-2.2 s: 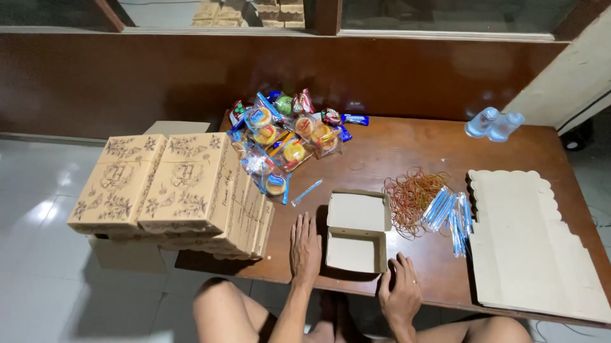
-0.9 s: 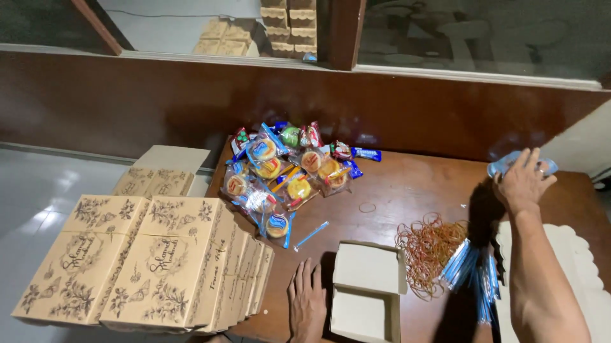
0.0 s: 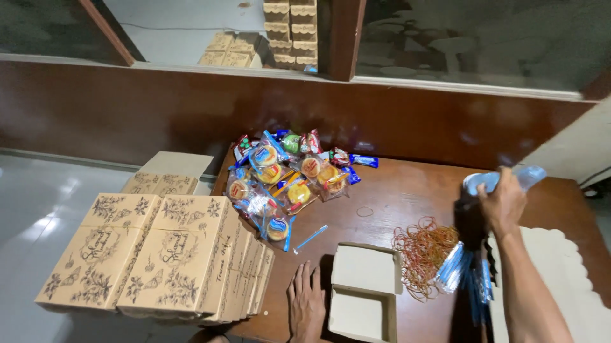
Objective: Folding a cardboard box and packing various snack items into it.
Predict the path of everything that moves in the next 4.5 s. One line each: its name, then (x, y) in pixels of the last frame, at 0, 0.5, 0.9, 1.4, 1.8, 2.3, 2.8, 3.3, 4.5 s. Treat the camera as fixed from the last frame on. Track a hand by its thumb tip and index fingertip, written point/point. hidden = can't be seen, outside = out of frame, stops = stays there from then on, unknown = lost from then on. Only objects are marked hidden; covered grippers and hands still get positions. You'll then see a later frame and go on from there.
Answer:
sealed plastic water cup: (483, 183) (436, 337) outside outside (362, 319) (361, 314) (366, 313) stops
round pastry in blue-edged wrapper: (277, 230) (277, 230) (277, 230) (277, 230) (277, 230) (277, 230) (277, 230) (276, 222) (333, 291)
left hand: (321, 291)/(318, 268) (315, 294)/(316, 274) outside/(326, 329) outside outside outside (319, 335)/(321, 325) (297, 240)/(298, 213) (334, 319)/(330, 291)
right hand: (483, 183)/(499, 171) outside outside outside (373, 329)/(378, 307) (382, 326)/(376, 304) (395, 335)/(400, 320) outside/(396, 336) outside/(399, 336)

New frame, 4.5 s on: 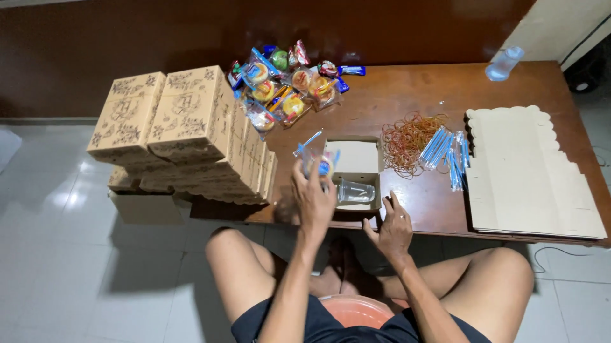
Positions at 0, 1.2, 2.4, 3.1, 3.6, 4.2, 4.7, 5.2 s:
round pastry in blue-edged wrapper: (324, 167) (336, 188) (332, 193) stops
red and white snack packet: (299, 53) (299, 53) (299, 53) (299, 53) (291, 49) (315, 104) (362, 196) (356, 203)
left hand: (325, 182)/(319, 158) (351, 203)/(338, 178) (321, 143)/(319, 135) (323, 83)/(315, 63) (315, 70)/(298, 58) (331, 126)/(321, 104) (356, 206)/(361, 189) (343, 195)/(335, 175)
right hand: (366, 219)/(383, 198) (361, 219)/(383, 197) (395, 189)/(396, 183) (387, 184)/(393, 178) (387, 182)/(390, 177) (389, 183)/(393, 176) (398, 193)/(397, 188) (396, 194)/(393, 189)

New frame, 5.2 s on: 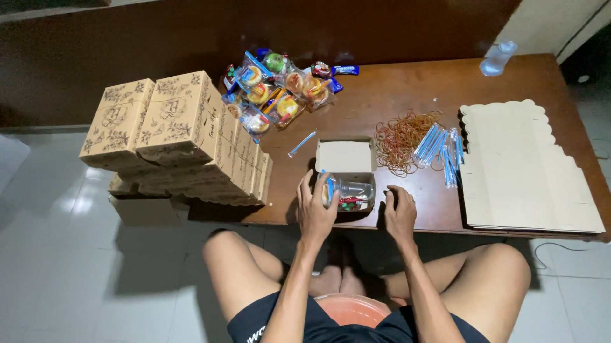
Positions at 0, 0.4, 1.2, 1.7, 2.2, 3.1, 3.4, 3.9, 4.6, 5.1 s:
printed cardboard snack box: (346, 180) (346, 179) (349, 186) (351, 183) (345, 195) (345, 194) (347, 194) (347, 193) (349, 194) (346, 198)
left hand: (336, 194)/(328, 175) (367, 219)/(361, 196) (326, 212)/(316, 194) (318, 179)/(317, 169) (310, 199)/(315, 175) (311, 181)/(312, 178) (325, 197)/(316, 197) (326, 196)/(320, 205) (327, 200)/(315, 200) (324, 204)/(315, 210)
right hand: (391, 193)/(388, 188) (379, 162)/(383, 158) (361, 189)/(377, 170) (375, 173)/(370, 167) (375, 191)/(369, 170) (372, 203)/(360, 189) (372, 207)/(375, 187) (371, 196)/(374, 203) (369, 201)/(377, 202) (348, 200)/(374, 200)

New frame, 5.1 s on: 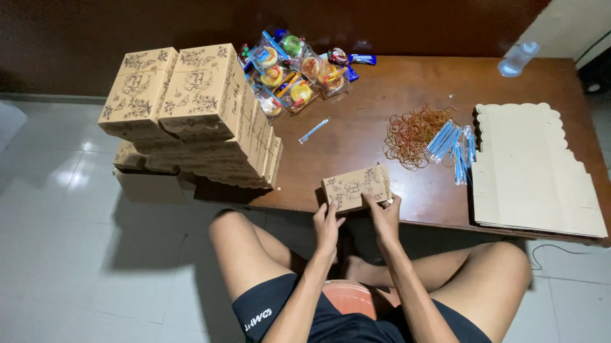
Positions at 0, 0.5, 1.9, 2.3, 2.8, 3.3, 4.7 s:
printed cardboard snack box: (356, 190) (374, 204) (346, 216) (343, 215) (345, 218) (358, 236) (351, 232)
thin rubber band: hidden hidden hidden hidden (406, 158) (381, 200) hidden
left hand: (338, 193)/(326, 199) (341, 204)/(323, 182) (350, 204)/(327, 185) (341, 193)/(323, 183) (344, 197)/(328, 184) (357, 215)/(355, 191) (341, 208)/(360, 214)
right hand: (362, 192)/(386, 193) (386, 200)/(391, 189) (392, 174)/(397, 165) (380, 151)/(392, 156) (404, 155)/(405, 153) (379, 196)/(378, 197) (381, 208)/(379, 212)

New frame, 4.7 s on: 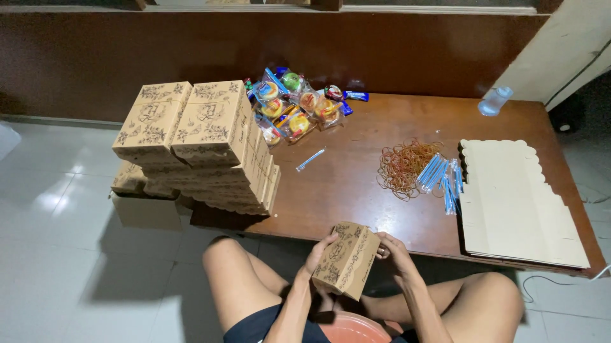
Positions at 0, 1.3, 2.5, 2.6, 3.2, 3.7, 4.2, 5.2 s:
printed cardboard snack box: (347, 259) (354, 283) (349, 264) (348, 261) (353, 249) (367, 251) (353, 261) (346, 242)
thin rubber band: hidden hidden (380, 250) (378, 250) (354, 248) (367, 249) (353, 257) (346, 240)
left hand: (337, 235)/(355, 241) (356, 256)/(369, 251) (356, 240)/(352, 225) (353, 237)/(349, 222) (349, 230)/(337, 210) (348, 236)/(332, 217) (351, 275)/(321, 247) (337, 254)/(321, 228)
right hand: (376, 235)/(374, 240) (368, 242)/(369, 254) (380, 250)/(380, 247) (378, 257)/(376, 250) (360, 252)/(373, 249) (377, 258)/(385, 253) (361, 263)/(367, 258) (345, 268)/(360, 243)

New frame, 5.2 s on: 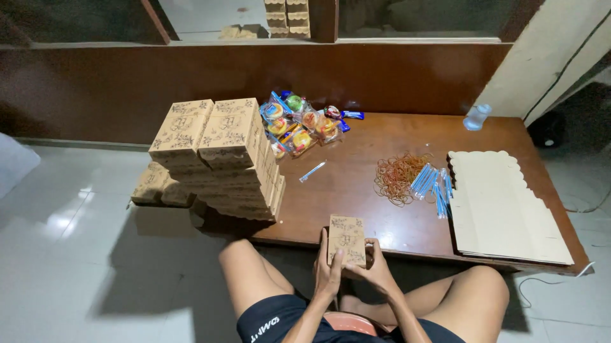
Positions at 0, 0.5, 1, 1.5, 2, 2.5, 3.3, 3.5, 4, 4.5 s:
left hand: (339, 250)/(324, 230) (339, 244)/(324, 220) (345, 244)/(331, 224) (359, 256)/(337, 226) (353, 253)/(340, 226) (353, 255)/(336, 226) (361, 267)/(339, 226) (360, 263)/(337, 227) (353, 263)/(334, 227) (354, 264)/(334, 229)
right hand: (346, 265)/(360, 244) (347, 260)/(361, 249) (349, 256)/(360, 247) (357, 251)/(366, 239) (358, 262)/(366, 236) (360, 259)/(370, 260) (365, 250)/(372, 260) (364, 247)/(364, 255) (363, 250)/(365, 258) (361, 251)/(370, 263)

